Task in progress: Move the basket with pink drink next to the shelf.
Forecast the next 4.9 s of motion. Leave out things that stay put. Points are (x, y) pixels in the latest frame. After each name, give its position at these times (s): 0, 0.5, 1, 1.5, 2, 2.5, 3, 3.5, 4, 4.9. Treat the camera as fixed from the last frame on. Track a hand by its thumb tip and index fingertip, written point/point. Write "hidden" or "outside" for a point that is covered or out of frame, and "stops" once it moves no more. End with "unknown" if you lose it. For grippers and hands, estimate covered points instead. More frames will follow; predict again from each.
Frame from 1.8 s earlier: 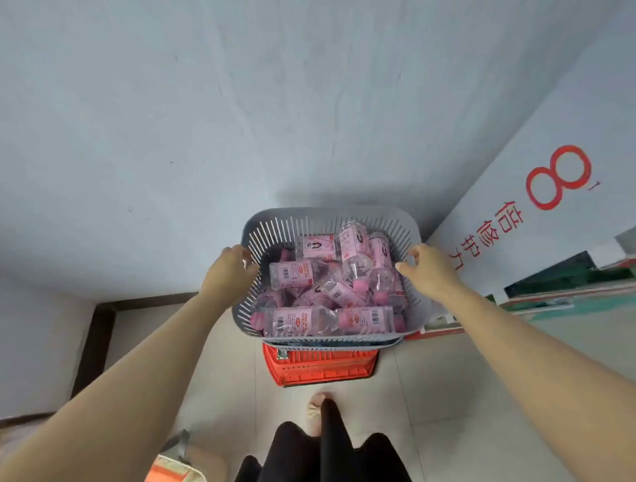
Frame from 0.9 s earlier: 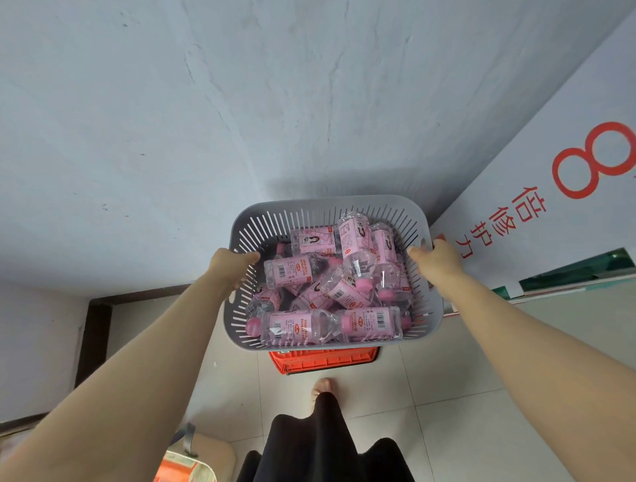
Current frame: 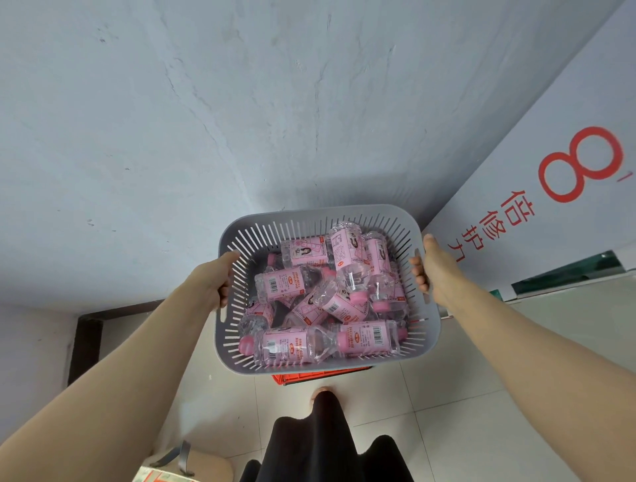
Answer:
gray basket of pink drinks: (326, 289) (336, 293) (382, 348) (515, 467) outside outside outside outside outside outside
left hand: (241, 255)/(231, 274) (235, 255)/(213, 281) (280, 306)/(254, 346) (465, 415)/(448, 463) outside outside outside outside unknown
right hand: (428, 236)/(411, 261) (466, 252)/(449, 282) (573, 348)/(559, 381) outside outside unknown

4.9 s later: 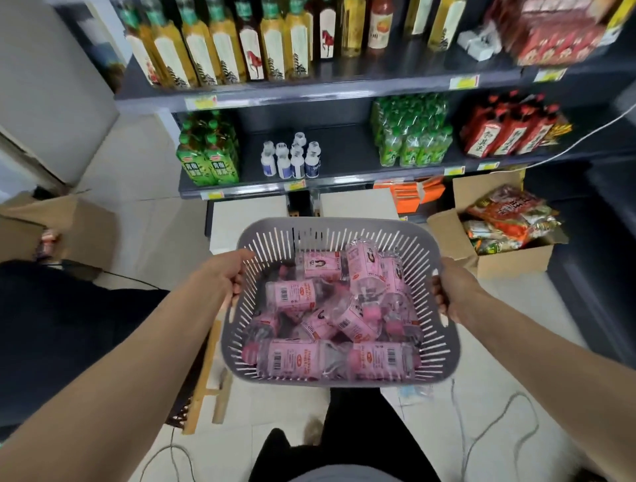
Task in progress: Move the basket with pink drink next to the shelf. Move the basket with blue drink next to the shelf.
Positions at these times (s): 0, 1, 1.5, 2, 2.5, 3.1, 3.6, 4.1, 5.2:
gray basket of pink drinks: (340, 302) (360, 189) (357, 196) (357, 196) (358, 194) (358, 194) hidden hidden hidden
left hand: (256, 257)/(240, 267) (310, 147)/(315, 154) (309, 159)/(308, 161) (315, 160)/(315, 163) (313, 124)/(312, 124) (130, 270)/(122, 260) unknown
right hand: (438, 261)/(435, 279) (417, 145)/(413, 151) (406, 152)/(403, 159) (407, 158)/(408, 168) (376, 128)/(375, 122) (197, 231)/(169, 220) unknown

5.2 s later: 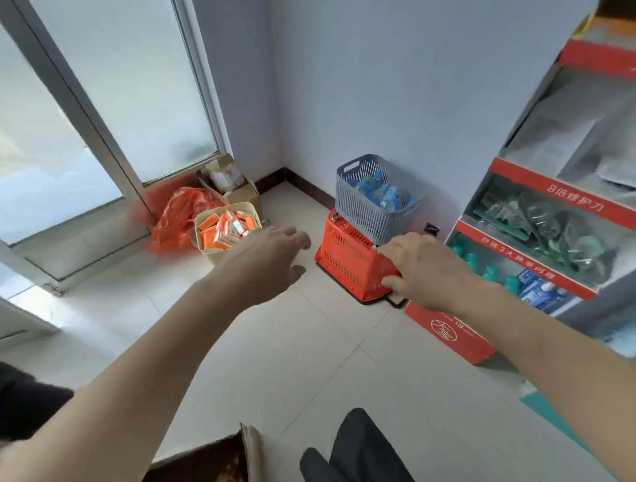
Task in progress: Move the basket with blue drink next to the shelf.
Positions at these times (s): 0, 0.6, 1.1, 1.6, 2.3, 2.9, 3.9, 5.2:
gray basket of blue drinks: (378, 199) (378, 199) (378, 199) (378, 199) (377, 199) (375, 204) (375, 184) (365, 304)
left hand: (312, 259)/(315, 235) (330, 138)/(335, 129) (357, 126)/(363, 125) (362, 146)/(365, 147) (359, 162)/(356, 158) (361, 168)/(358, 165) (360, 136)/(351, 135) (405, 228)/(386, 218)
right hand: (377, 275)/(377, 250) (379, 157)/(383, 150) (396, 147)/(404, 145) (404, 166)/(412, 166) (407, 193)/(414, 200) (411, 196)/(408, 199) (431, 171)/(419, 175) (401, 368)/(376, 351)

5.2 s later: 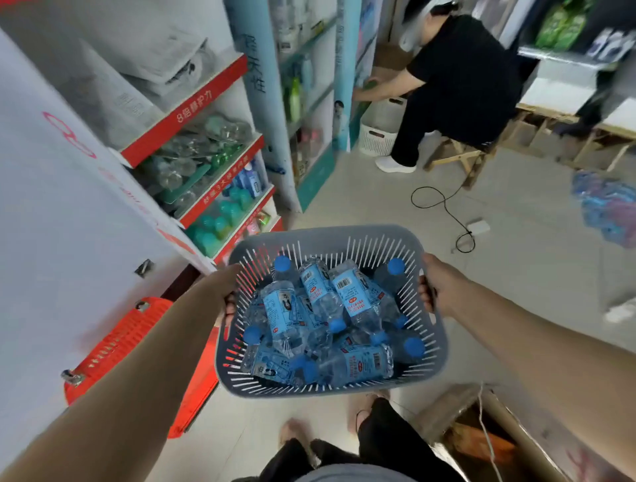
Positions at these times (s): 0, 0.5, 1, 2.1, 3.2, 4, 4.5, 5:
gray basket of blue drinks: (331, 311) (493, 245) (588, 192) outside outside (629, 11) (611, 24) (604, 31)
left hand: (242, 264)/(233, 288) (417, 183)/(411, 194) (535, 131)/(530, 132) outside outside outside (575, 8)/(581, 7) (569, 16)/(575, 15)
right hand: (422, 256)/(421, 277) (604, 229)/(600, 244) outside outside outside outside outside outside

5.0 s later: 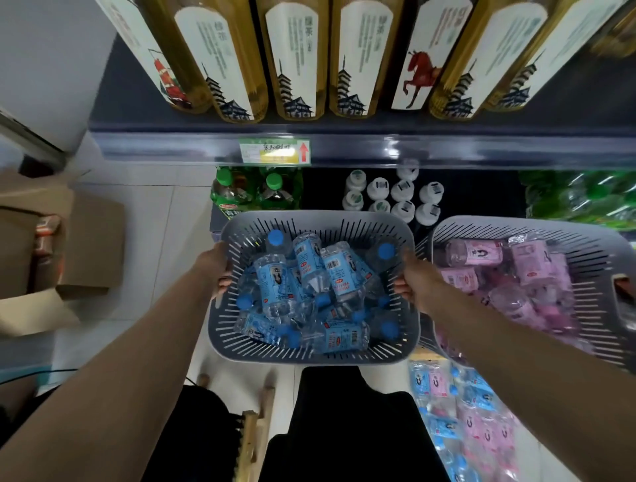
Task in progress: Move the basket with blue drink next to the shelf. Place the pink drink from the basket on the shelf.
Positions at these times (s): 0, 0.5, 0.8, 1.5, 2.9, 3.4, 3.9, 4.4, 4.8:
pink drink bottle: hidden hidden (510, 363) (512, 345) hidden hidden hidden hidden hidden
pink drink bottle: (537, 270) (537, 270) (537, 270) (537, 270) outside hidden hidden hidden hidden
left hand: (226, 244)/(230, 262) (309, 245)/(308, 254) (476, 276)/(477, 278) (502, 349)/(509, 324) unknown
right hand: (403, 250)/(394, 269) (473, 261)/(468, 273) (576, 293)/(563, 290) (571, 315)/(565, 304) unknown

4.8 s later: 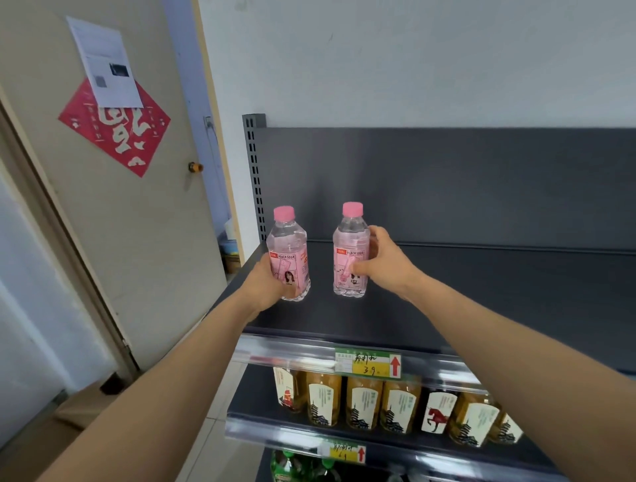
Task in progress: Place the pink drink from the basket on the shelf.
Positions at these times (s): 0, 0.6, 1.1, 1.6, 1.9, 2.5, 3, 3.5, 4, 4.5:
pink drink bottle: (288, 254) (284, 233) (281, 216) stops
pink drink bottle: (351, 250) (327, 231) (307, 214) stops
left hand: (304, 295)/(289, 261) (296, 263)/(278, 238) (289, 241)/(278, 228) (280, 245)/(271, 234) (341, 255)/(339, 243) outside outside outside outside outside
right hand: (351, 270)/(359, 234) (320, 259)/(334, 235) (306, 240)/(316, 231) (318, 245)/(323, 236) (370, 261)/(370, 248) outside outside outside outside outside

